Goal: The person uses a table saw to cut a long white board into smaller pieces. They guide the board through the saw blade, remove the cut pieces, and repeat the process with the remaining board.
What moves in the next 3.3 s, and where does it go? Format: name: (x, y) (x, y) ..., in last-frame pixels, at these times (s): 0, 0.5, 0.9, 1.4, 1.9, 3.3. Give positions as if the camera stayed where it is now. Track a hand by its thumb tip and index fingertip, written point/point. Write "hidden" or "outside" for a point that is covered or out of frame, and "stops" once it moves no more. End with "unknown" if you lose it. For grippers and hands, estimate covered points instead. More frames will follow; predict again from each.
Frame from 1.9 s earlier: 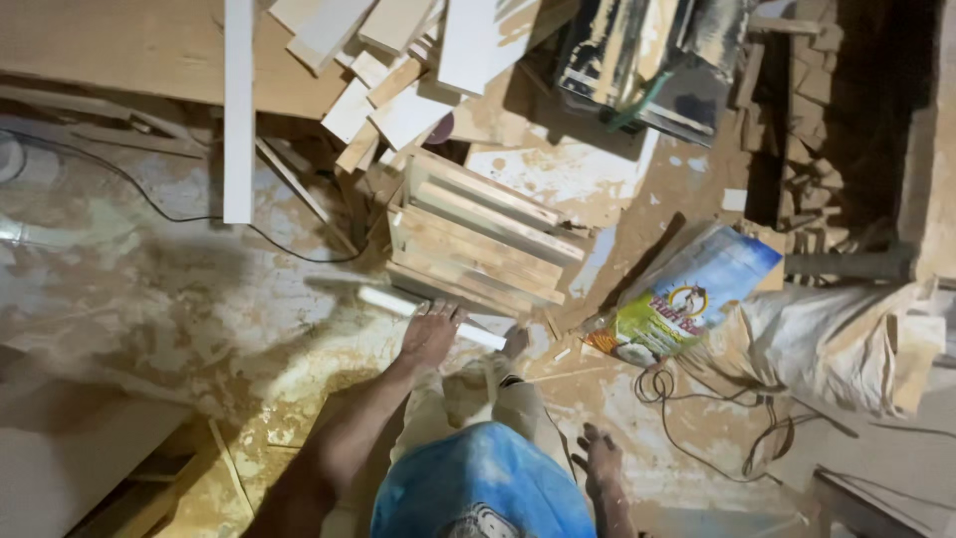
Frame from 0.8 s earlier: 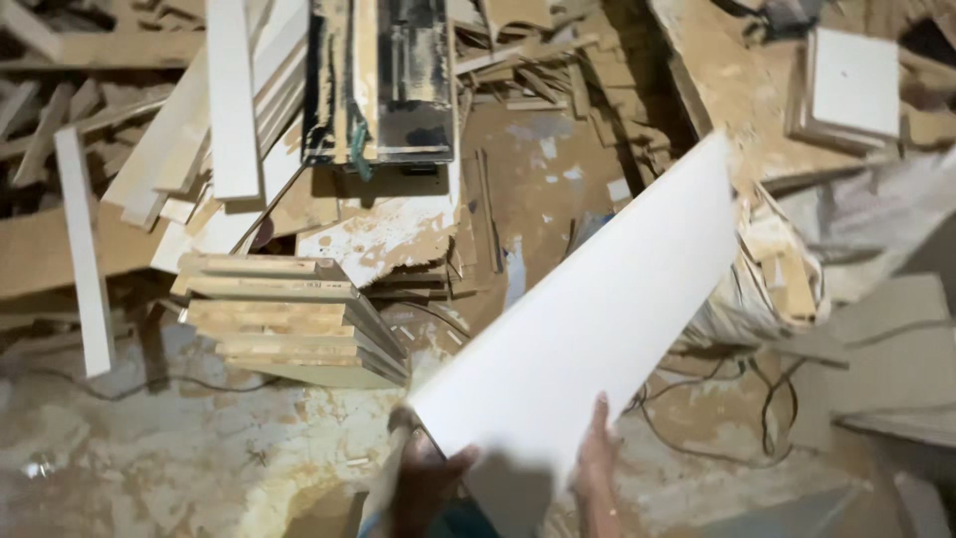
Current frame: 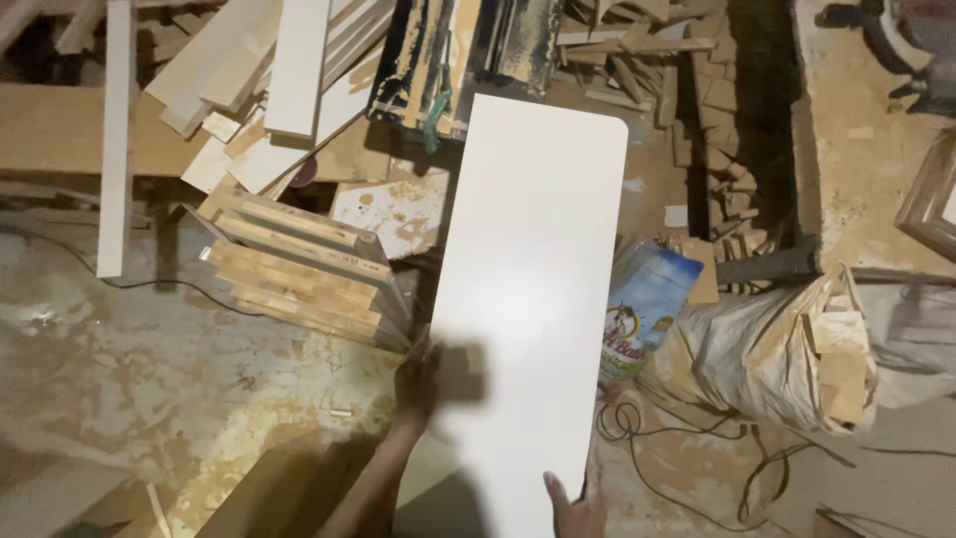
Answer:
wide white board with rounded corners: (526, 314) (509, 301) (505, 280) (506, 256) (504, 238) (509, 188)
left hand: (438, 347)/(432, 332) (415, 319)/(417, 300) (415, 299)/(419, 281) (420, 284)/(427, 276) (412, 343)/(408, 362) (421, 293)/(411, 270)
right hand: (549, 472)/(594, 439) (523, 482)/(571, 447) (525, 452)/(569, 426) (527, 421)/(573, 396) (530, 395)/(577, 370) (544, 333)/(587, 312)

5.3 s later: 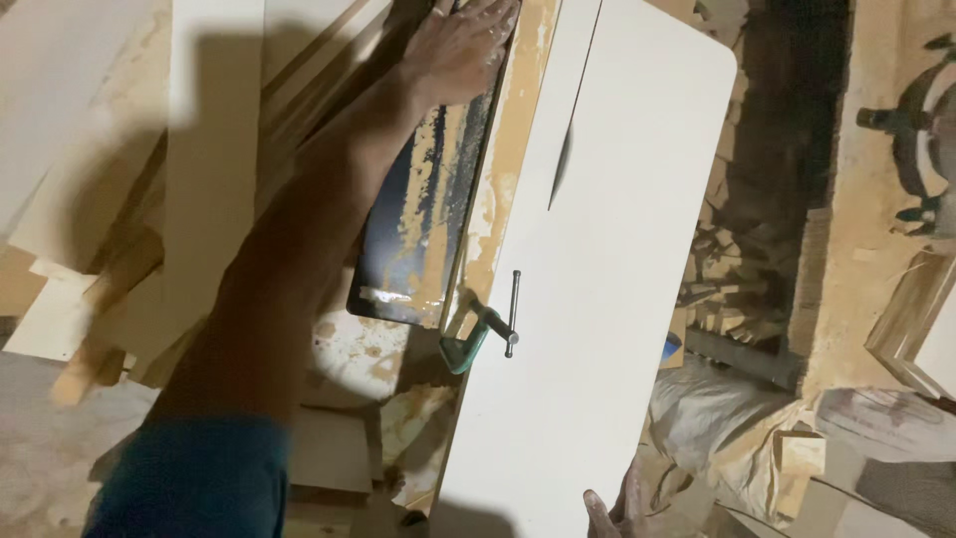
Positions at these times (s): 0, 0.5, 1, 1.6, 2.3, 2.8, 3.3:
wide white board with rounded corners: hidden hidden hidden (590, 243) (603, 222) (606, 206) (597, 188)
left hand: (488, 53)/(516, 12) (478, 52)/(511, 13) (451, 72)/(494, 31) (416, 120)/(437, 80) (422, 115)/(438, 82) (382, 118)/(377, 81) (428, 414)/(413, 402)

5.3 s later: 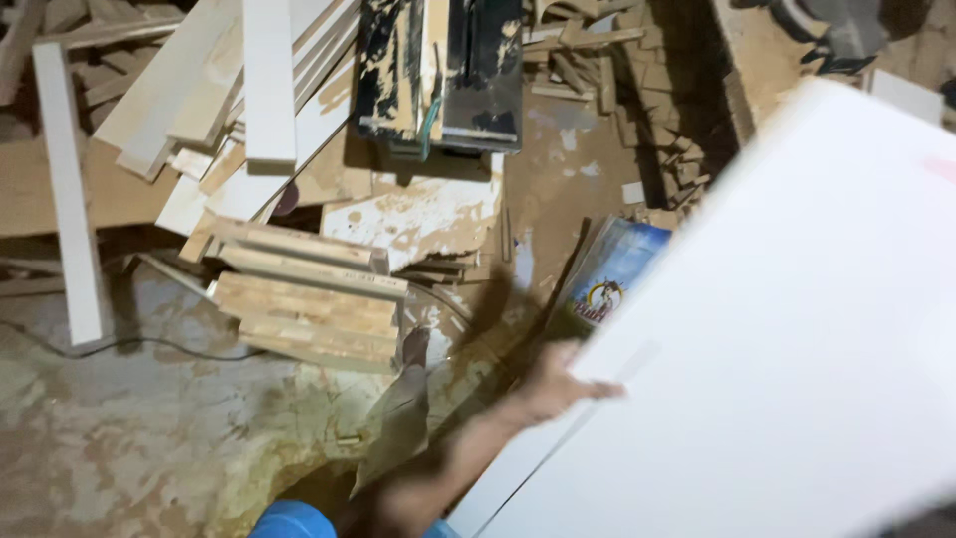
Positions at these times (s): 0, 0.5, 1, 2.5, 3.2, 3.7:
wide white board with rounded corners: (754, 351) (535, 315) (521, 279) (520, 186) (523, 150) (521, 136)
left hand: (625, 397)/(598, 373) (477, 274)/(462, 274) (450, 235)/(453, 236) (459, 305)/(436, 316) (458, 272)/(436, 278) (459, 251)/(440, 262)

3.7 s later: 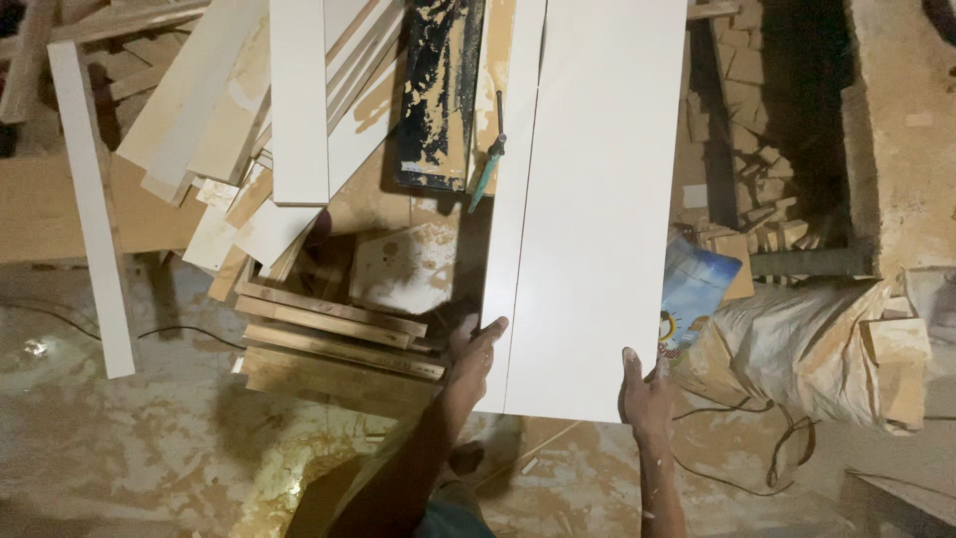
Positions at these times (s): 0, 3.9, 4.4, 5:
wide white board with rounded corners: (583, 185) (606, 424) (559, 366) (564, 325)
narrow white board strip: (511, 187) (173, 438) stops
left hand: (502, 318)/(478, 316) (557, 430)/(519, 413) (494, 417)/(472, 437) (483, 408)/(485, 413)
right hand: (632, 350)/(649, 349) outside outside/(629, 506) (595, 504)/(630, 471)

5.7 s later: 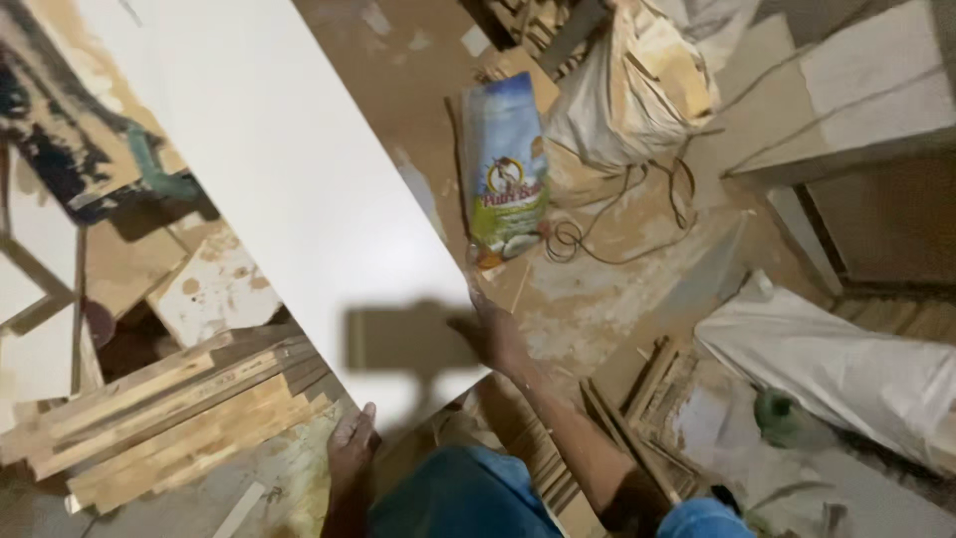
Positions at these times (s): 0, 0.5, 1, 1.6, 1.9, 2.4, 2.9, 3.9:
wide white board with rounded corners: (306, 179) (286, 164) (290, 167) (241, 118) (226, 107) (216, 84) (207, 72) (197, 33)
left hand: (372, 407)/(377, 422) (349, 383)/(359, 385) (338, 353)/(338, 381) (344, 348)/(343, 333) (341, 329)/(334, 331) (324, 295)/(323, 304) (296, 272)/(298, 275) (277, 224)/(271, 231)
right hand: (452, 322)/(460, 292) (431, 293)/(447, 243) (417, 263)/(430, 221) (392, 242)/(411, 203) (374, 227)/(384, 189) (339, 195)/(368, 157) (321, 161)/(349, 126) (316, 115)/(355, 121)

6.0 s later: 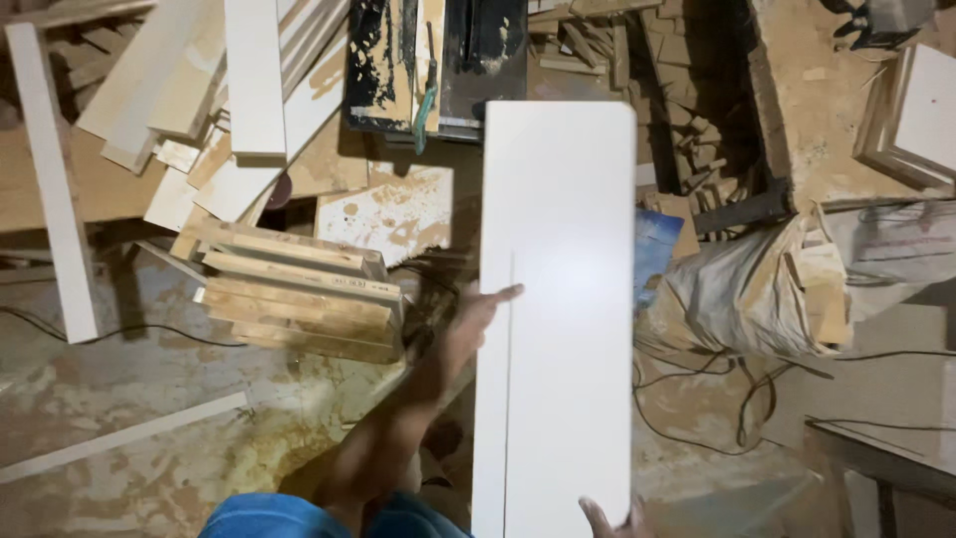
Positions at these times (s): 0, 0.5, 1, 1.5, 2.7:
wide white board with rounded corners: (556, 321) (502, 276) (504, 251) (505, 227) (511, 170)
left hand: (520, 284)/(485, 283) (455, 215)/(450, 221) (453, 226)/(453, 228) (456, 324)/(444, 332) (460, 267)/(460, 268)
right hand: (577, 485)/(621, 477) (536, 413)/(575, 385) (540, 380)/(574, 359) (541, 352)/(571, 329) (545, 292)/(573, 274)

